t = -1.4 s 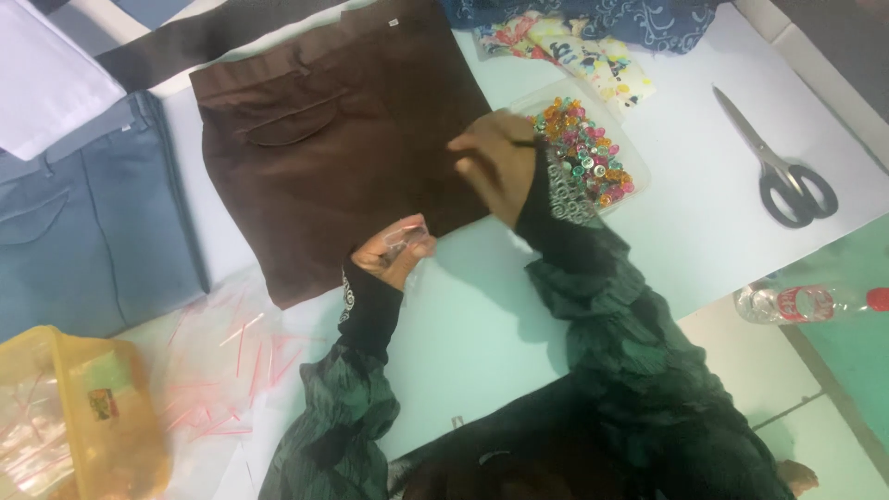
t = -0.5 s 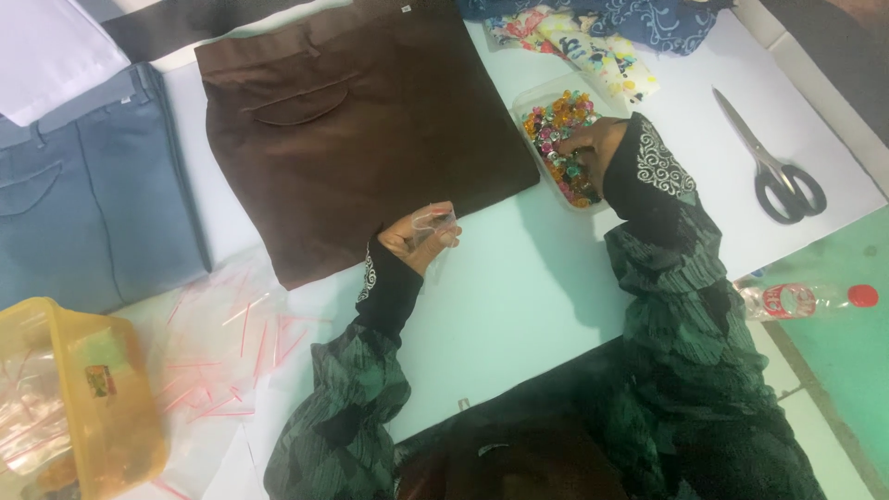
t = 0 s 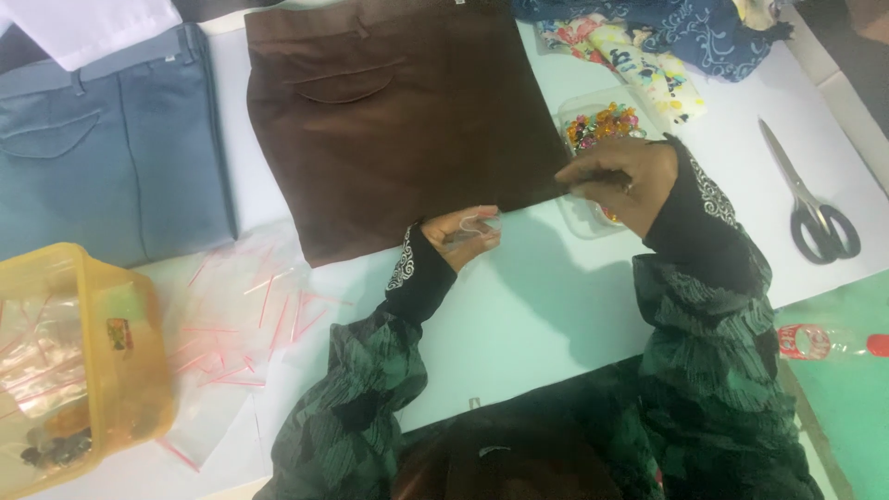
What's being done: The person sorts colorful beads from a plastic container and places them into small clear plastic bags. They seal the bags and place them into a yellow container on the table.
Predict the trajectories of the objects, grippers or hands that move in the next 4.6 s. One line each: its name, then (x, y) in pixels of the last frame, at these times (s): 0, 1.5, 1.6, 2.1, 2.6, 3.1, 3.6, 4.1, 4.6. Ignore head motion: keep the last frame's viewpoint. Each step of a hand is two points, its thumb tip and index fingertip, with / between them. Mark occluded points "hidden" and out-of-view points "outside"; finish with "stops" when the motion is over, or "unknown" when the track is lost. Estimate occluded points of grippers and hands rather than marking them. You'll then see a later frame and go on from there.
small clear zip bag: (471, 232) (437, 229) (442, 198) (441, 164) (431, 170) (429, 167) (433, 205) (298, 167) (325, 186)
pink bead: hidden hidden (426, 221) (412, 179) (408, 216) (404, 253) stops
teal bead: hidden hidden hidden (433, 187) (477, 184) (471, 188) hidden hidden hidden
left hand: (500, 238)/(498, 212) (478, 231)/(457, 181) (469, 227)/(438, 174) (428, 204)/(407, 169) (420, 194)/(396, 158) (411, 186)/(413, 165) (449, 214)/(426, 156) (330, 162)/(288, 132) (344, 162)/(308, 131)
right hand: (570, 188)/(562, 176) (442, 217)/(451, 210) (454, 188)/(461, 187) (468, 161)/(466, 164) (471, 150)/(457, 161) (459, 162)/(447, 169) (444, 183)/(436, 195) (424, 197)/(421, 191) (400, 258)/(398, 245)

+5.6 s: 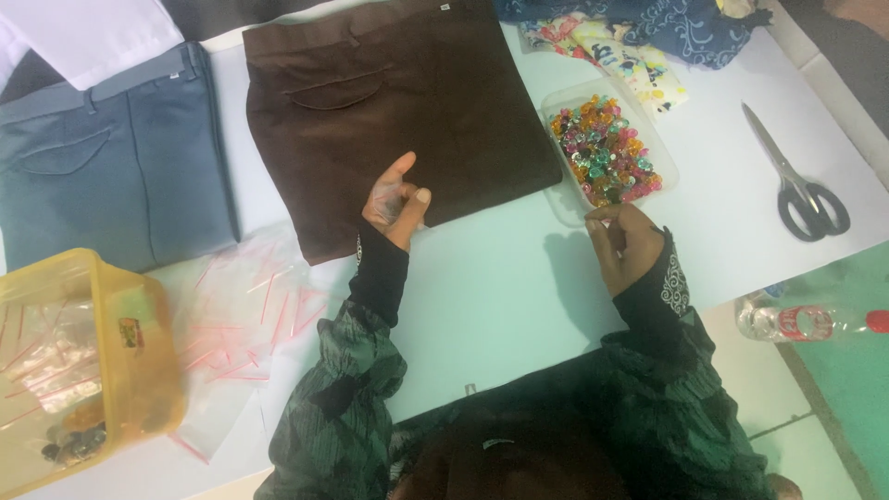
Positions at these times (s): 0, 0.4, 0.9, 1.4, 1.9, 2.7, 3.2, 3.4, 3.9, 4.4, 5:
small clear zip bag: (393, 208) (466, 233) (445, 219) (417, 217) (446, 211) (433, 213) (437, 219) (432, 227) (446, 256) (444, 253) (438, 232)
left hand: (430, 192)/(408, 154) (493, 236)/(482, 190) (495, 237)/(452, 179) (433, 215)/(397, 172) (461, 227)/(440, 187) (441, 221)/(426, 218) (425, 221)/(429, 217) (437, 225)/(434, 213) (452, 241)/(448, 231) (463, 242)/(446, 244) (472, 222)/(453, 219)
right hand: (593, 221)/(591, 217) (620, 220)/(631, 213) (556, 212)/(542, 229) (437, 212)/(429, 216) (452, 211)/(453, 208) (442, 218)/(441, 205) (449, 214)/(443, 212) (444, 227)/(437, 215) (442, 246)/(443, 240) (440, 251)/(439, 248) (489, 209)/(488, 212)

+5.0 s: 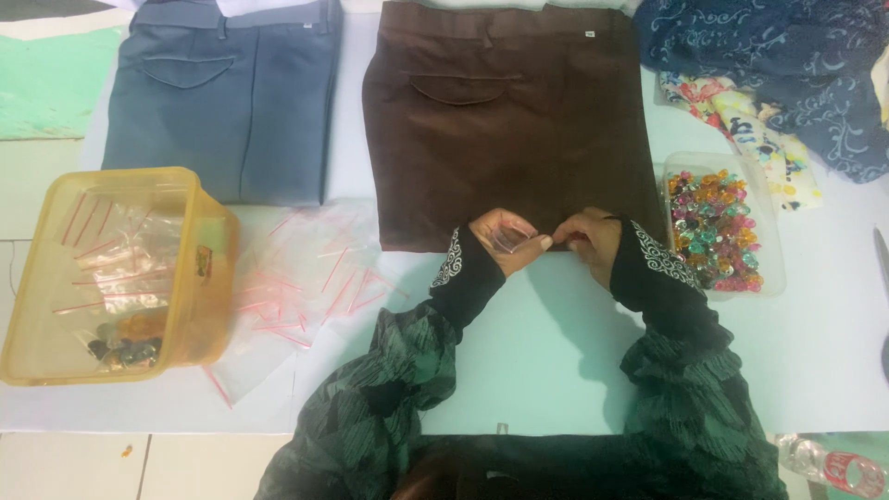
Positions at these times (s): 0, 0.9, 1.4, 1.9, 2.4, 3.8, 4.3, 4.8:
small clear zip bag: (511, 240) (513, 244) (509, 242) (499, 246) (505, 244) (534, 175) (509, 191) (517, 177)
pink bead: hidden (520, 226) (515, 243) (510, 259) (505, 274) (511, 205) (491, 217) (490, 205)
left hand: (549, 242)/(530, 233) (543, 242)/(527, 248) (493, 271)/(483, 277) (549, 243)/(537, 253) (542, 221)/(532, 227) (535, 222)/(539, 200) (525, 212)/(534, 218) (513, 203)/(523, 196)
right hand: (566, 234)/(562, 236) (521, 230)/(514, 239) (526, 233)/(538, 211) (512, 228)/(498, 231) (690, 153)/(681, 144) (543, 165)/(562, 173) (527, 201)/(522, 184) (540, 186)/(534, 184)

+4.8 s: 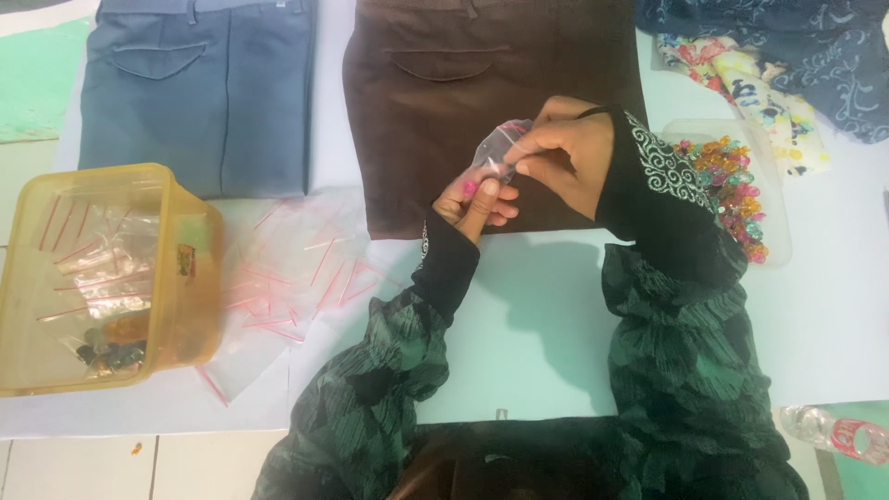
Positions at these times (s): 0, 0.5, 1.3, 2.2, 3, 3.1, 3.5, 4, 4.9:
small clear zip bag: (495, 156) (498, 169) (497, 173) (498, 173) (505, 175) (508, 176) (508, 183) (501, 174) (500, 167)
pink bead: (469, 186) (488, 202) (484, 204) (487, 203) (491, 202) (494, 203) (497, 207) (486, 198) (477, 196)
left hand: (492, 182)/(503, 175) (510, 194)/(518, 189) (512, 198)/(514, 192) (509, 199)/(503, 174) (512, 202)/(506, 180) (516, 204)/(510, 181) (522, 206)/(517, 191) (509, 194)/(506, 179) (501, 193)/(501, 174)
right hand: (516, 163)/(510, 161) (508, 174)/(508, 178) (496, 193)/(502, 189) (499, 192)/(507, 191) (509, 194)/(515, 192) (511, 201)/(520, 195) (515, 202)/(524, 203) (515, 192)/(526, 198) (513, 184)/(528, 191)

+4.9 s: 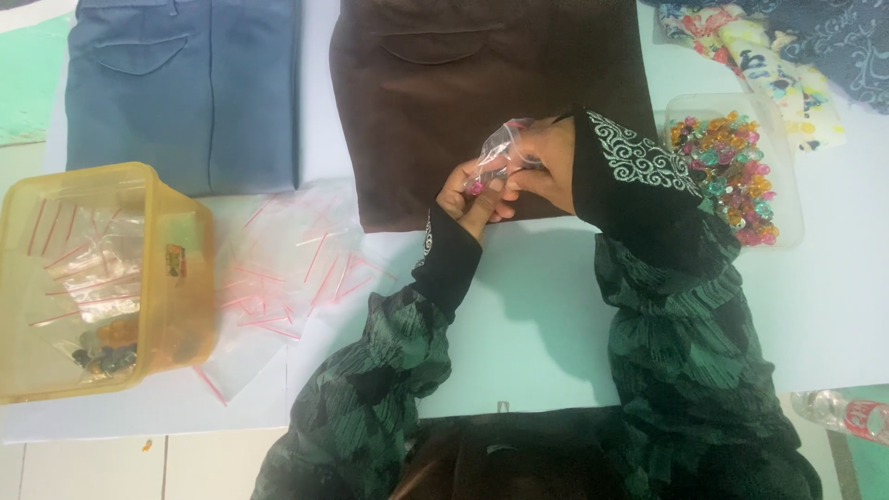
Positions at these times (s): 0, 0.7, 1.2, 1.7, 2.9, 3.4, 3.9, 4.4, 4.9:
small clear zip bag: (496, 156) (501, 160) (500, 174) (500, 167) (507, 165) (502, 167) (503, 163) (504, 160) (513, 156)
pink bead: (474, 186) (487, 200) (499, 211) (484, 205) hidden hidden hidden hidden hidden
left hand: (497, 182)/(498, 163) (518, 188)/(515, 173) (533, 196)/(526, 190) (518, 181)/(520, 184) (521, 189)/(523, 180) (523, 188)/(526, 174) (506, 180)/(514, 170) stops
right hand: (510, 173)/(525, 180) (514, 177)/(531, 179) (502, 180)/(519, 182) (509, 172)/(529, 175) (518, 171)/(537, 177) (517, 173)/(532, 178) (521, 167)/(535, 175) (528, 162)/(535, 168) (537, 161)/(550, 164)

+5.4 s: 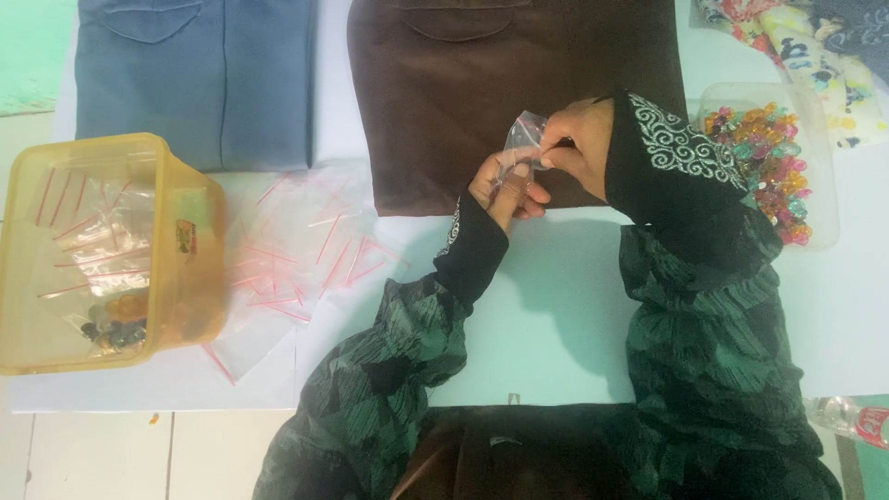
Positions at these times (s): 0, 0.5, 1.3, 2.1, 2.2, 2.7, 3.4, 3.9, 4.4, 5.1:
small clear zip bag: (520, 147) (514, 149) (505, 159) (508, 142) (509, 139) (508, 141) (509, 161) (483, 184) (459, 197) hidden
left hand: (521, 166)/(531, 155) (523, 170)/(528, 159) (535, 182)/(526, 162) (513, 158)/(522, 150) (512, 159)/(521, 145) (513, 160)/(516, 143) (539, 177)/(530, 147) (509, 189)/(498, 150) (510, 190)/(488, 163) (508, 207)/(496, 165)
right hand: (548, 150)/(547, 154) (538, 151)/(537, 154) (523, 173)/(528, 165) (534, 128)/(532, 121) (539, 122)/(549, 106) (537, 113)/(527, 107) (528, 143)/(532, 122) (497, 166)/(505, 169) (467, 161)/(477, 168) (466, 171)/(475, 179)

